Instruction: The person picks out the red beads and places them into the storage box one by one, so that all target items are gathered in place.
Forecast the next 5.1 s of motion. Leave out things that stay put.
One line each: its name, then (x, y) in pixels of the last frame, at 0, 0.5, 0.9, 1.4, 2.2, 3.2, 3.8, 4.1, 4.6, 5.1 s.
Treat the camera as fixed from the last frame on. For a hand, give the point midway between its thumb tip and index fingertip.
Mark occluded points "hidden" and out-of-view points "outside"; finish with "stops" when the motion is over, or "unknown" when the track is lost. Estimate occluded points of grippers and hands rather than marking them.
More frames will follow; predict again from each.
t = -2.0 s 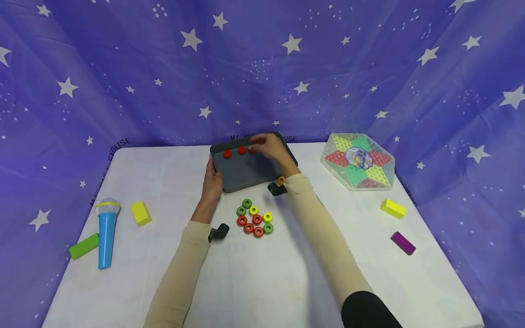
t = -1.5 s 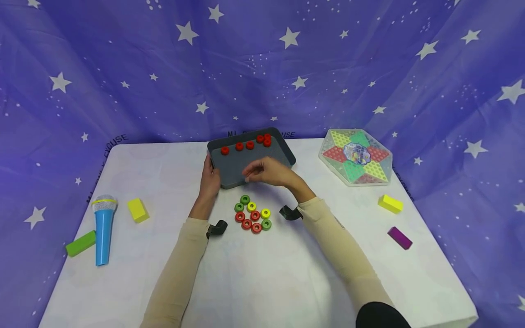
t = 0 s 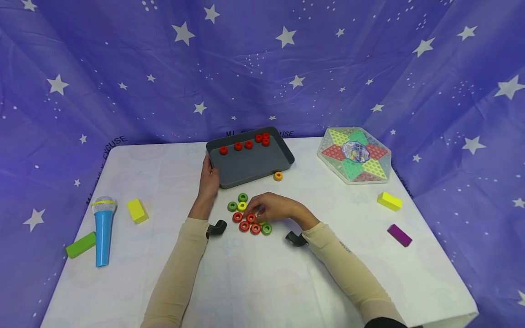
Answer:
red ring bead: (251, 218) (248, 219) (249, 206) (250, 170) (257, 146) stops
right hand: (250, 222) (246, 224) (248, 211) (250, 172) (257, 148) (259, 146) (253, 147) (242, 179) (239, 220) (234, 226)

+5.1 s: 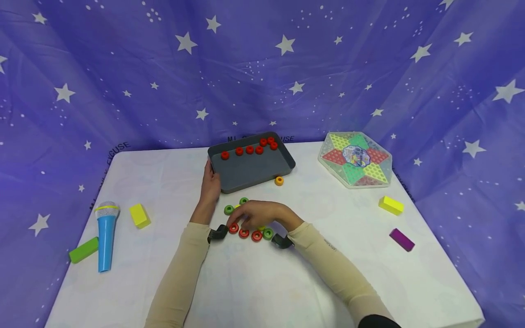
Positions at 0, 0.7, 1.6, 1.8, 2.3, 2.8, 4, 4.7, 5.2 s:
red ring bead: (233, 228) (235, 230) (236, 228) (239, 218) (239, 171) (234, 160) (236, 157) stops
right hand: (236, 230) (234, 233) (235, 234) (238, 222) (237, 175) (234, 161) (237, 156) (230, 154) (228, 195)

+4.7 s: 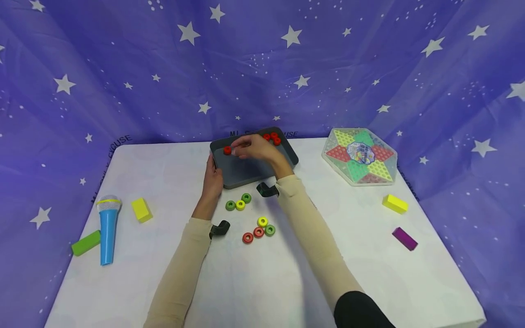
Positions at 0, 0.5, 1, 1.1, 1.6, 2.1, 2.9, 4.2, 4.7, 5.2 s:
red ring bead: (248, 238) (248, 238) (248, 238) (248, 238) (248, 238) (246, 239) (247, 210) (255, 149) stops
right hand: (232, 149) (231, 192) (238, 223) (240, 227) (244, 242) (245, 245) (248, 213) (255, 150) stops

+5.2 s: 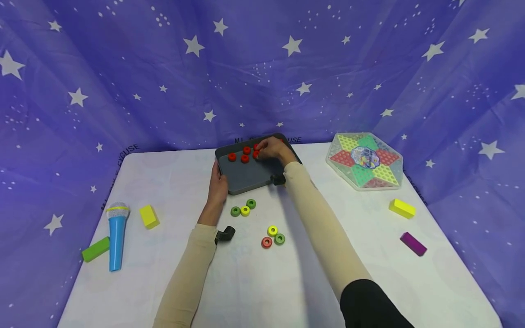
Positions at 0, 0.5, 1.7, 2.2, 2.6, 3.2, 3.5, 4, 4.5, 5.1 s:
red ring bead: (267, 242) (267, 242) (267, 242) (263, 246) (258, 242) (258, 210) (262, 184) (265, 157) (268, 153) (267, 152)
right hand: (258, 154) (264, 163) (265, 243) (261, 252) (257, 249) (259, 214) (262, 186) (265, 157) (269, 155) (268, 153)

